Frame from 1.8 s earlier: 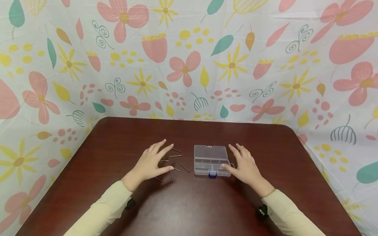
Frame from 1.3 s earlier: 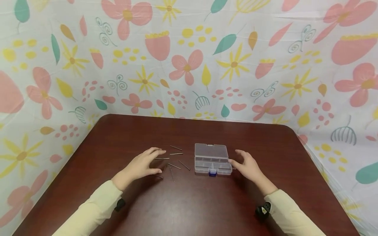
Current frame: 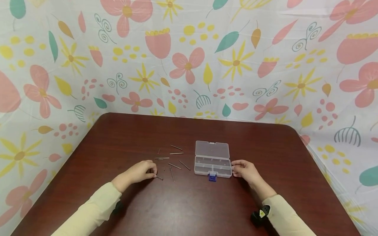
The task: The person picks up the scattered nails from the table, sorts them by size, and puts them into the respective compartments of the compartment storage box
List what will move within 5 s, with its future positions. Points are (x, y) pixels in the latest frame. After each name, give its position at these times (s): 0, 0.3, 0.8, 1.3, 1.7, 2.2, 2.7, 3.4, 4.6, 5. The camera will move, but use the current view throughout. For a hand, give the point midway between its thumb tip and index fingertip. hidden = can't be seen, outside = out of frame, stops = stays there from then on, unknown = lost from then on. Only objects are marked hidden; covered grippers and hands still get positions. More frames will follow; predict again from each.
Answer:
long metal nail: (159, 178) (160, 177) (160, 174) (163, 170) (164, 162) (174, 158) (183, 155) (202, 156) (220, 161) (220, 162)
left hand: (161, 176) (162, 176) (162, 173) (165, 170) (167, 164) (179, 160) (189, 157) (206, 157) (223, 161) (223, 161)

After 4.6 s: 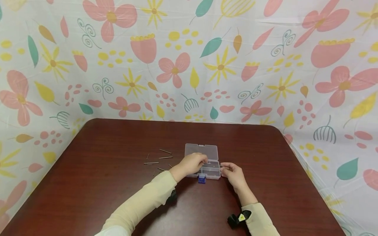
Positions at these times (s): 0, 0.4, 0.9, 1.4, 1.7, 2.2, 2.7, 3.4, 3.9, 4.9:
thin metal nail: (161, 180) (161, 180) (161, 180) (161, 180) (161, 180) (161, 180) (165, 182) (168, 182) (175, 172) (194, 161)
left hand: (211, 163) (212, 162) (200, 163) (184, 165) (175, 168) (169, 179) (169, 181) (172, 178) (178, 172) (196, 162)

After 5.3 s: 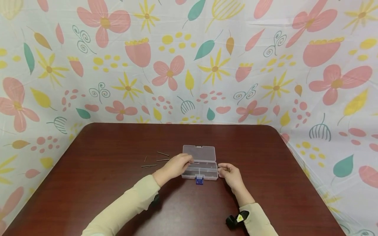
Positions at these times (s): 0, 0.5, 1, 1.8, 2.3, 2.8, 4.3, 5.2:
left hand: (198, 164) (202, 164) (205, 163) (191, 160) (175, 162) (164, 169) (157, 175) (157, 172)

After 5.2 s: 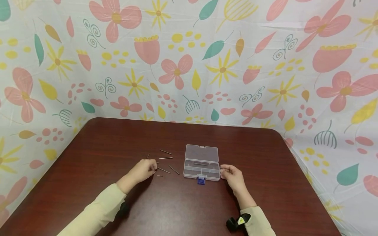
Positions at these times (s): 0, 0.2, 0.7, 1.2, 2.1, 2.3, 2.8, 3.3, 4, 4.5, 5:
small metal nail: hidden hidden hidden (160, 171) (175, 165) (180, 164) (192, 167) (194, 168) hidden hidden hidden
left hand: (160, 171) (160, 171) (160, 173) (163, 173) (180, 165) (185, 164) (197, 167) (200, 168) (178, 168) (166, 174) (164, 174)

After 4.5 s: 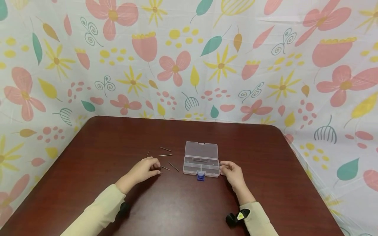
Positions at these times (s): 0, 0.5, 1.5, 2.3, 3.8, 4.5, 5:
short metal nail: (161, 173) (161, 173) (160, 173) (166, 170) (193, 167) hidden hidden
left hand: (165, 171) (163, 171) (164, 172) (169, 170) (199, 167) (187, 166) (165, 159)

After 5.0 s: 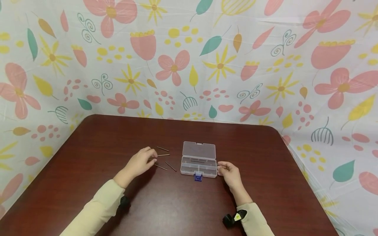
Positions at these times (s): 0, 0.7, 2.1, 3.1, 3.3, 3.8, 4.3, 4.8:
long silver nail: (149, 160) (149, 160) (148, 153) (159, 151) (163, 153) (176, 155) (189, 157) (195, 159)
left hand: (162, 159) (152, 160) (149, 154) (159, 153) (164, 153) (178, 155) (189, 156) (195, 159)

